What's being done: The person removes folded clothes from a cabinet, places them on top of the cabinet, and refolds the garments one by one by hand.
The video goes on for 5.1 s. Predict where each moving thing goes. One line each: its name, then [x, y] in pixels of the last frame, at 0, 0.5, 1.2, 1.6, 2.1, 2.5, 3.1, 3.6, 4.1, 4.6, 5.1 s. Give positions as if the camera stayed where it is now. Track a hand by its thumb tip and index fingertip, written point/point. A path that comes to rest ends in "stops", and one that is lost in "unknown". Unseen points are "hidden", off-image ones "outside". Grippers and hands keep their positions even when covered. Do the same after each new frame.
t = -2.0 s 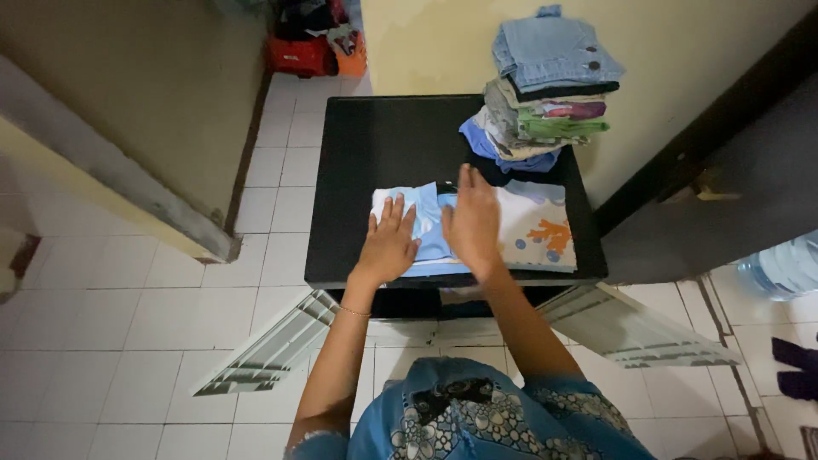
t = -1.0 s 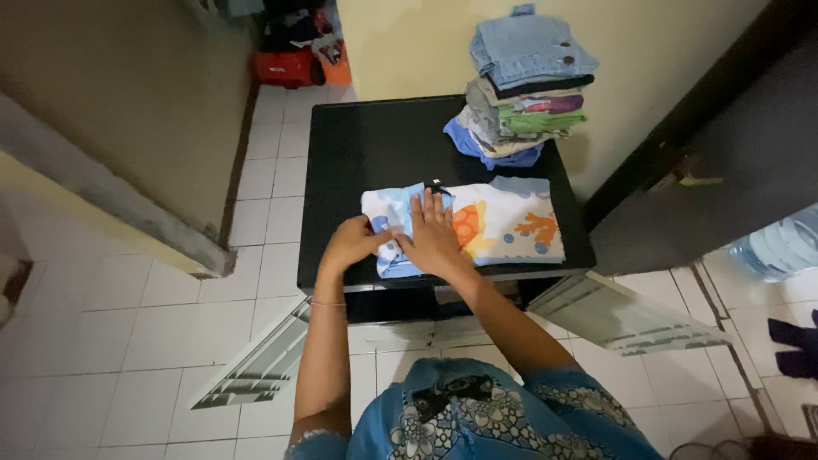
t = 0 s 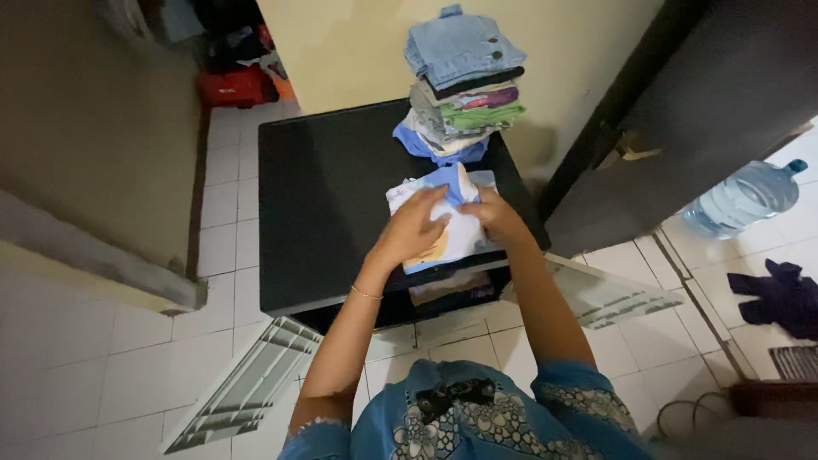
white and blue sea-print shirt: [445, 217] [442, 218] [414, 229] [415, 230] [422, 232] [424, 230] [428, 230] [450, 216] [448, 218] [452, 221] [454, 226]
left hand: [448, 222]/[446, 187] [388, 198]/[385, 182] [315, 231]/[300, 219] [332, 240]/[322, 217] [350, 244]/[328, 220] [350, 247]/[320, 218] [357, 235]/[360, 213] [446, 228]/[441, 178] [456, 278]/[458, 200] [466, 257]/[450, 201] [466, 262]/[439, 199]
right hand: [462, 208]/[453, 198] [419, 188]/[399, 181] [360, 238]/[381, 213] [365, 233]/[371, 192] [407, 226]/[418, 186] [397, 228]/[397, 188] [384, 239]/[395, 207] [476, 195]/[448, 184] [472, 213]/[475, 214] [500, 204]/[508, 190] [446, 217]/[474, 183]

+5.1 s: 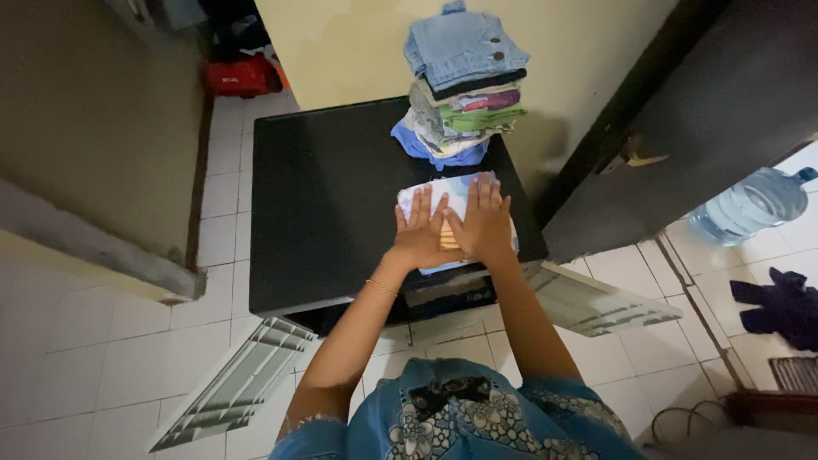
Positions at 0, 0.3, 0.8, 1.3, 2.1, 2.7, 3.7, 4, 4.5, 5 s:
white and blue sea-print shirt: [455, 222] [458, 224] [429, 245] [433, 247] [427, 229] [425, 230] [419, 223] [422, 218] [418, 218] [414, 210]
left hand: [465, 260]/[442, 194] [439, 227]/[416, 177] [387, 260]/[368, 237] [431, 241]/[425, 207] [409, 201]/[392, 160] [399, 194]/[394, 183] [392, 207]/[391, 168] [416, 217]/[416, 182] [415, 217]/[399, 184] [410, 223]/[403, 192]
right hand: [448, 213]/[478, 180] [447, 213]/[477, 179] [430, 206]/[421, 177] [435, 232]/[447, 201] [458, 205]/[481, 179] [477, 200]/[469, 186] [449, 199]/[457, 163] [417, 214]/[419, 182] [419, 215]/[452, 181] [412, 223]/[433, 188]

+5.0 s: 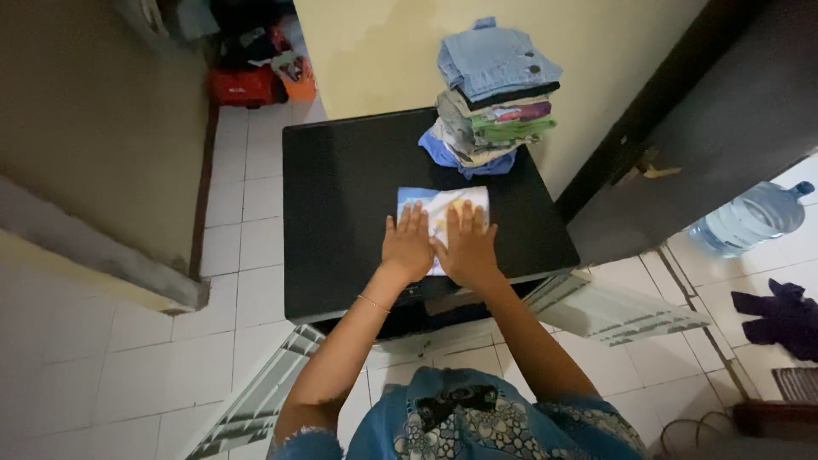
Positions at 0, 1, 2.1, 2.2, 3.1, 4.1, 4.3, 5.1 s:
white and blue sea-print shirt: [442, 230] [321, 170] [310, 173] stops
light blue denim overalls: [497, 63] [497, 63] [493, 62] [493, 60] [475, 93] [457, 175] [436, 195] [343, 261]
left hand: [430, 242]/[423, 212] [335, 206]/[312, 180] [449, 177]/[447, 144] [460, 169]/[460, 140] [421, 103]/[492, 100] [445, 197]/[443, 167] [399, 203]/[406, 183] [277, 267]/[273, 245]
right hand: [433, 242]/[453, 208] [325, 182]/[337, 150] [492, 96]/[494, 61] [489, 93]/[493, 62] [529, 88]/[522, 70] [484, 187]/[475, 170] [498, 195]/[474, 184] [424, 251]/[407, 234]

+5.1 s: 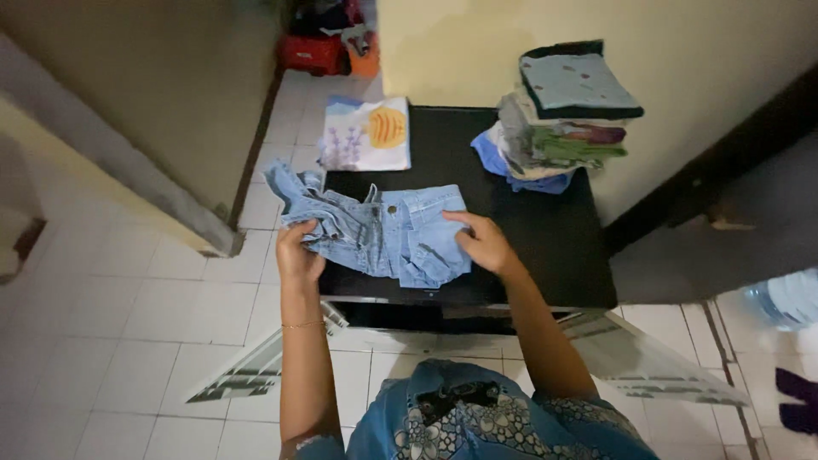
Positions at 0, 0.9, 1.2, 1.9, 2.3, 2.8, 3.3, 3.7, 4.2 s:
light blue denim overalls: [380, 230] [398, 227] [417, 237] [425, 235] [428, 235] [412, 239] [404, 237] [428, 240] [448, 244]
left hand: [313, 222]/[313, 200] [306, 230]/[302, 213] [315, 234]/[311, 219] [326, 232]/[323, 212] [325, 232]/[321, 215] [308, 236]/[304, 221] [287, 228]/[276, 200] [329, 241]/[351, 203] [364, 244]/[386, 200]
right hand: [459, 237]/[445, 217] [496, 232]/[498, 213] [543, 232]/[539, 233] [525, 228]/[521, 204] [432, 250]/[454, 208] [452, 257]/[477, 215] [377, 270]/[373, 228] [361, 258]/[362, 219] [410, 232]/[407, 213]

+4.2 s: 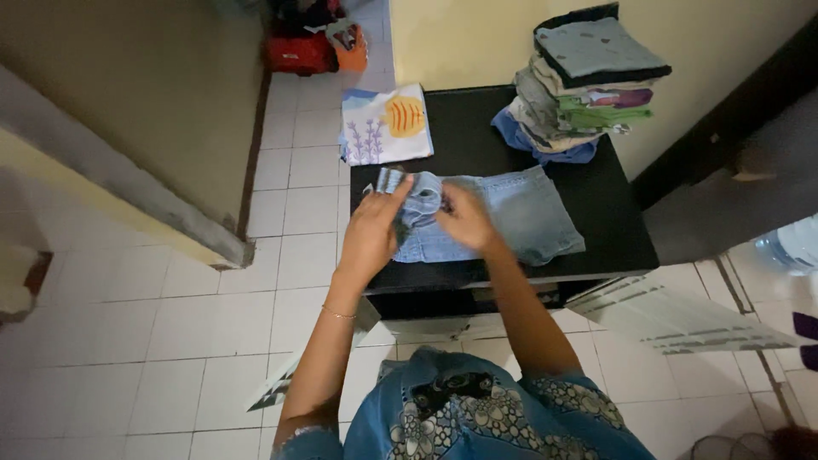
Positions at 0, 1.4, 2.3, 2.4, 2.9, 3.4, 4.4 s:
light blue denim overalls: [473, 217] [474, 211] [471, 205] [468, 203] [445, 200] [448, 205] [445, 209]
left hand: [390, 226]/[411, 178] [483, 232]/[485, 191] [481, 232]/[490, 195] [481, 229]/[486, 196] [419, 174]/[419, 162] [471, 203]/[472, 173] [421, 203]/[441, 171]
right hand: [430, 211]/[425, 193] [544, 192]/[554, 180] [531, 208]/[543, 155] [529, 212]/[540, 152] [469, 215]/[457, 184] [465, 238]/[463, 211] [468, 198]/[485, 149]

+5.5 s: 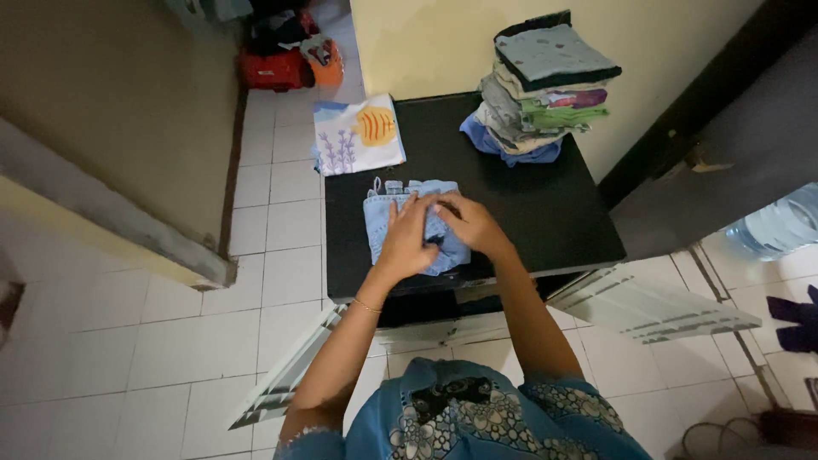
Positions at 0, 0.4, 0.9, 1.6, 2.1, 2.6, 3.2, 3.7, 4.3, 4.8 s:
light blue denim overalls: [418, 226] [425, 229] [421, 233] [406, 225] [411, 225] [421, 230] [434, 223] [431, 225] [430, 223] [362, 118]
left hand: [429, 245]/[437, 200] [418, 238]/[406, 194] [404, 213]/[394, 189] [361, 220]/[359, 191] [370, 206]/[365, 184] [429, 248]/[429, 197] [413, 253]/[431, 208] [424, 256]/[432, 222] [416, 215]/[384, 183] [329, 121]/[320, 101]
right hand: [434, 208]/[431, 198] [430, 200]/[437, 197] [402, 179]/[396, 181] [399, 169]/[398, 157] [407, 205]/[414, 204] [443, 213]/[449, 201] [458, 211]/[459, 192] [437, 219]/[444, 192] [442, 211]/[465, 178] [376, 110]/[388, 76]

